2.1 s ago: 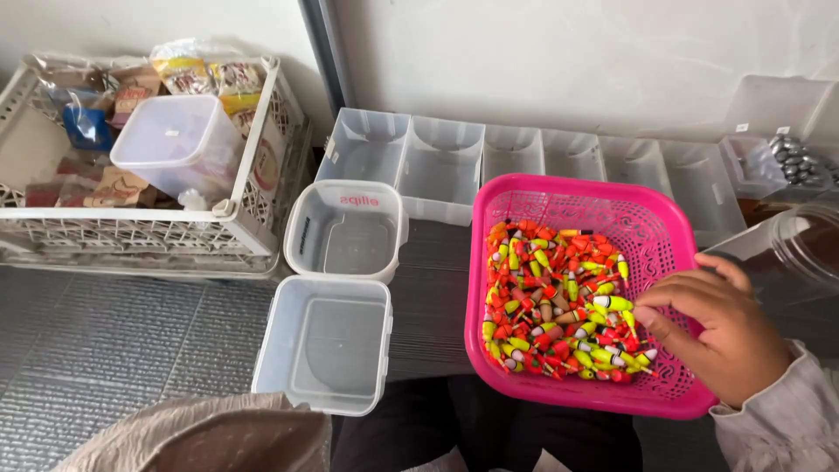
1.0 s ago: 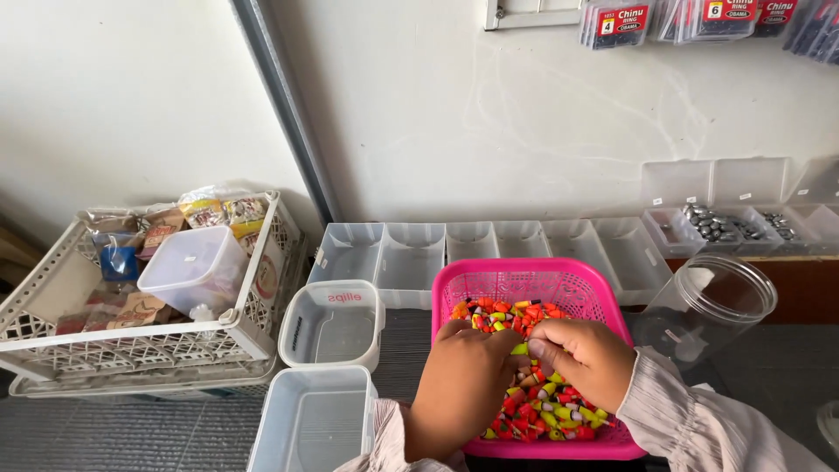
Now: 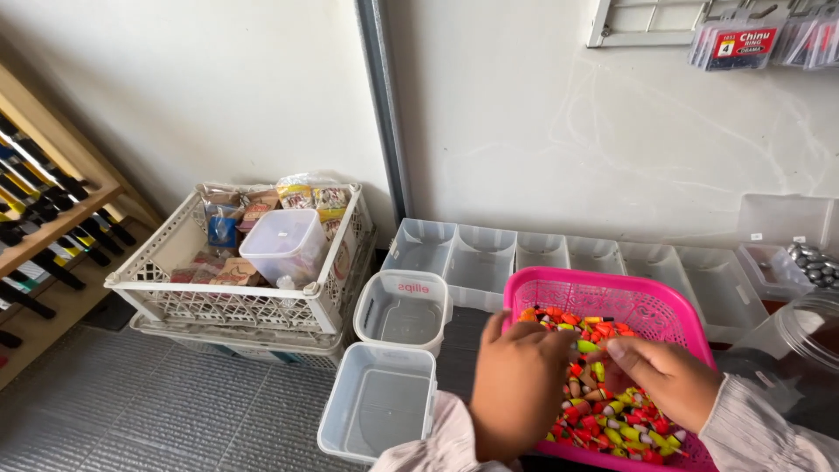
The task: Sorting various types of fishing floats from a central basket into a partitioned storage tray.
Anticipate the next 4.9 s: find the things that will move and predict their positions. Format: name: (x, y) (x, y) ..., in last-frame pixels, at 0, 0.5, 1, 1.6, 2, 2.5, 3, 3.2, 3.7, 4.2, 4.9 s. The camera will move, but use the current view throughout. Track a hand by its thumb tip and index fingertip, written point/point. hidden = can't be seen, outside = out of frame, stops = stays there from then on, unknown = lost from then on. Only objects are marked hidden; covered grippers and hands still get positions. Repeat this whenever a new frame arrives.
yellow fishing float with white end: (586, 346) (401, 242) (407, 257) (415, 274) stops
tan fishing float with orange top: hidden hidden (578, 368) (578, 336) (570, 339) (570, 340) (522, 269) (461, 254) (478, 282) stops
red fishing float with black tip: hidden hidden hidden hidden hidden hidden hidden hidden hidden (637, 404) (619, 398)
left hand: (556, 357)/(567, 345) (390, 244)/(391, 246) (432, 248)/(424, 235) (576, 338)/(574, 341) (571, 341)/(574, 337) (568, 345)/(571, 339) (518, 279)/(515, 276) (460, 260)/(458, 256) (468, 321)/(464, 285) (364, 467)/(371, 449) (600, 398)/(591, 389)
right hand: (610, 349)/(592, 364) (595, 403)/(589, 384) (577, 376)/(574, 366) (597, 340)/(596, 345) (590, 328)/(601, 357) (594, 339)/(599, 359) (607, 341)/(589, 343) (585, 381)/(571, 362) (585, 390)/(565, 388) (660, 426)/(644, 400) (618, 400)/(621, 388)

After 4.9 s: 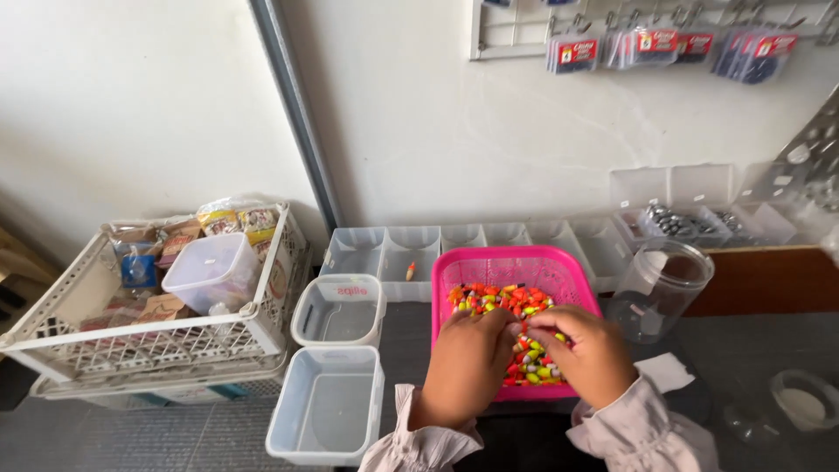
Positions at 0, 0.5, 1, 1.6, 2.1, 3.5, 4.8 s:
red fishing float with black tip: (540, 341) (527, 338) (545, 343) (412, 293) (356, 320) stops
left hand: (514, 329)/(508, 326) (520, 336)/(515, 335) (517, 334)/(516, 332) (471, 378)/(465, 369) (481, 381)/(470, 374) (508, 305)/(500, 302) (371, 327)/(357, 319)
right hand: (532, 331)/(532, 322) (535, 331)/(535, 342) (547, 334)/(541, 350) (402, 287)/(409, 290) (437, 276)/(447, 284) (525, 288)/(538, 316) (522, 374)/(512, 371)

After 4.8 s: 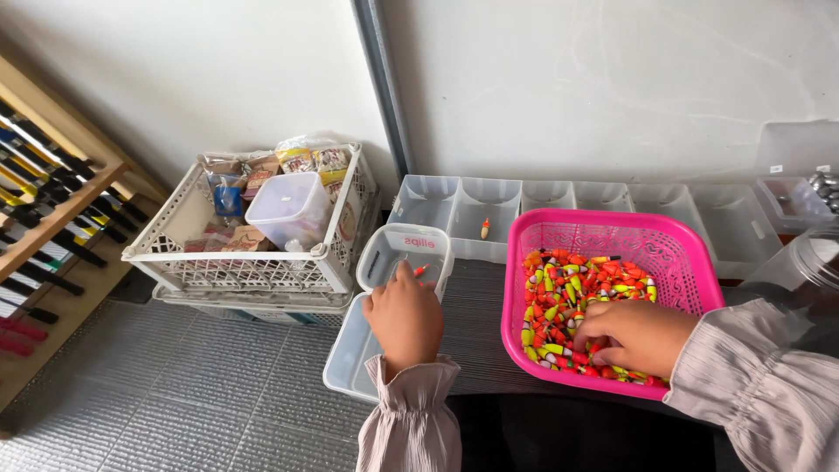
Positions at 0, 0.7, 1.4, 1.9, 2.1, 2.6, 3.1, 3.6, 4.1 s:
red fishing float with black tip: hidden (594, 291) (594, 293) (587, 294) (591, 282) (434, 249) (382, 295) stops
left hand: (429, 285)/(415, 275) (581, 291)/(575, 297) (580, 295)/(582, 289) (568, 296)/(581, 286) (569, 293)/(559, 265) (536, 333)/(528, 320) (509, 297)/(510, 279) (545, 280)/(565, 253) (552, 280)/(563, 244)
right hand: (593, 361)/(581, 355) (605, 280)/(605, 282) (603, 275)/(616, 300) (600, 276)/(613, 301) (603, 265)/(611, 290) (424, 233)/(437, 240) (573, 283)/(578, 285) (576, 282)/(582, 286) (571, 290)/(575, 278)

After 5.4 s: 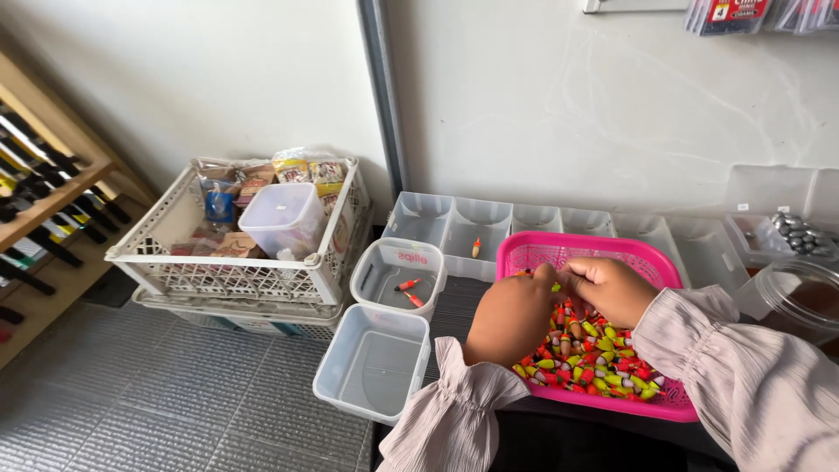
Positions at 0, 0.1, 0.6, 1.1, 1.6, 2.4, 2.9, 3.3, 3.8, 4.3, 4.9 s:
yellow fishing float with white end: (556, 286) (555, 284) (538, 281) (472, 245) (429, 222) stops
tan fishing float with orange top: hidden hidden hidden hidden hidden hidden hidden (588, 319) (608, 311) (518, 237) (479, 248)
yellow fishing float with black band: hidden hidden hidden hidden hidden hidden (614, 303) (625, 320) (639, 342) (639, 341) hidden
left hand: (557, 296)/(545, 287) (558, 299)/(545, 289) (544, 298)/(537, 291) (413, 222)/(420, 224) (427, 236)/(424, 227) (592, 330)/(585, 312) (583, 311)/(577, 322) (579, 312)/(576, 321) (579, 306)/(566, 320) (504, 250)/(496, 271) (572, 267)/(558, 255)
right hand: (560, 275)/(563, 296) (564, 274)/(565, 295) (588, 254)/(575, 283) (609, 308)/(611, 325) (596, 347)/(582, 315) (597, 317)/(598, 316) (608, 308)/(603, 302) (600, 312)/(611, 336) (610, 298)/(615, 333) (608, 302)/(590, 307) (635, 278)/(601, 279)

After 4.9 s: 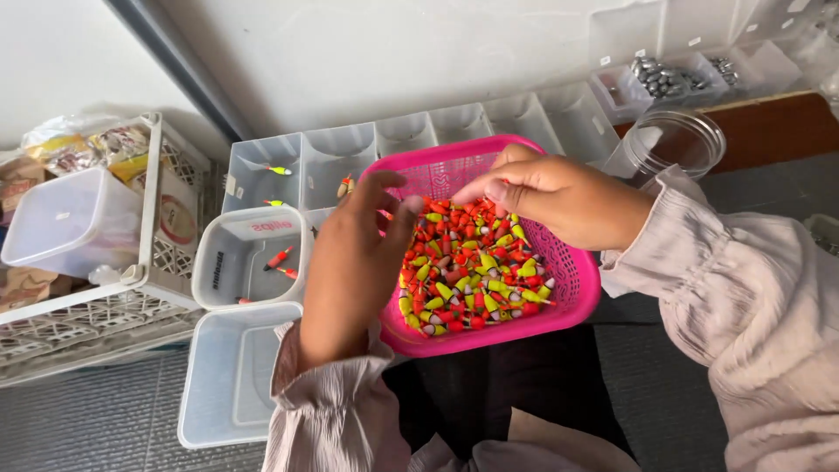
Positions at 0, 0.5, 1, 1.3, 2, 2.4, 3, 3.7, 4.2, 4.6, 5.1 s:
red fishing float with black tip: hidden (456, 215) (445, 232) (414, 247) (394, 250) (448, 225) (472, 203) (483, 194) (402, 194) (408, 205) (280, 210)
white tissue: hidden hidden (630, 254) (645, 253) (677, 388) hidden hidden hidden hidden hidden hidden
left hand: (417, 198)/(403, 183) (446, 229)/(445, 233) (449, 240)/(444, 223) (443, 245)/(435, 230) (424, 240)/(426, 227) (447, 223)/(453, 204) (429, 220)/(433, 206) (411, 221)/(418, 202) (356, 250)/(301, 214) (361, 276)/(285, 237) (362, 283)/(295, 235)
right hand: (491, 190)/(458, 200) (472, 217)/(468, 204) (614, 204)/(611, 186) (595, 279)/(622, 249) (692, 371)/(684, 354) unknown

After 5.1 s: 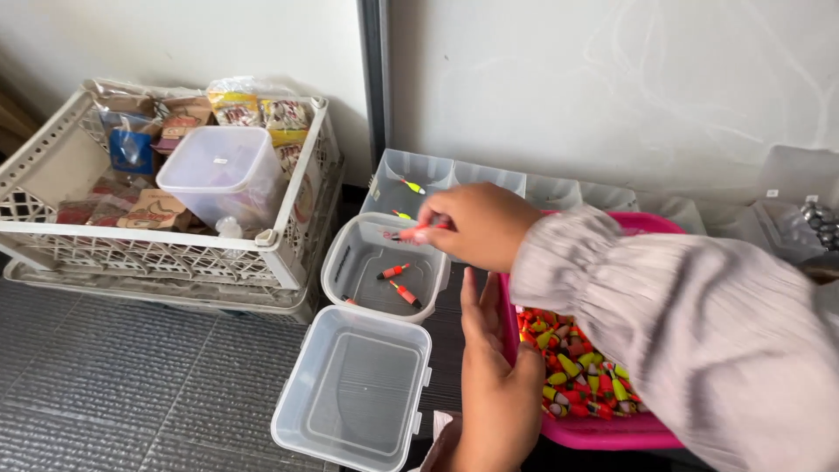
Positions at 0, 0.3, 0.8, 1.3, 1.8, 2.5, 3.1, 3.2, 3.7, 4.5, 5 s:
red fishing float with black tip: (414, 235) (375, 271) stops
yellow fishing float with white end: hidden hidden (607, 315) (637, 314) (629, 306) (562, 186) (418, 203) stops
yellow fishing float with white end: hidden hidden hidden hidden hidden hidden hidden hidden (611, 330) (648, 287) (617, 298)
left hand: (527, 356)/(468, 276) (531, 357)/(480, 272) (622, 330)/(624, 292) (628, 333)/(630, 338) (624, 330)/(620, 334) (639, 346)/(593, 322) (577, 333)/(593, 302) (577, 322)/(594, 295) (612, 310)/(617, 280) (622, 315)/(606, 311) (616, 304)/(596, 313)
right hand: (426, 236)/(431, 226) (535, 270)/(538, 276) (610, 336)/(602, 317) (646, 328)/(643, 312) (645, 331)/(648, 301) (578, 195)/(570, 193) (603, 221)/(615, 238) (628, 277)/(635, 287) (619, 337)/(587, 326) (635, 305)/(627, 289) (621, 303)/(620, 301)

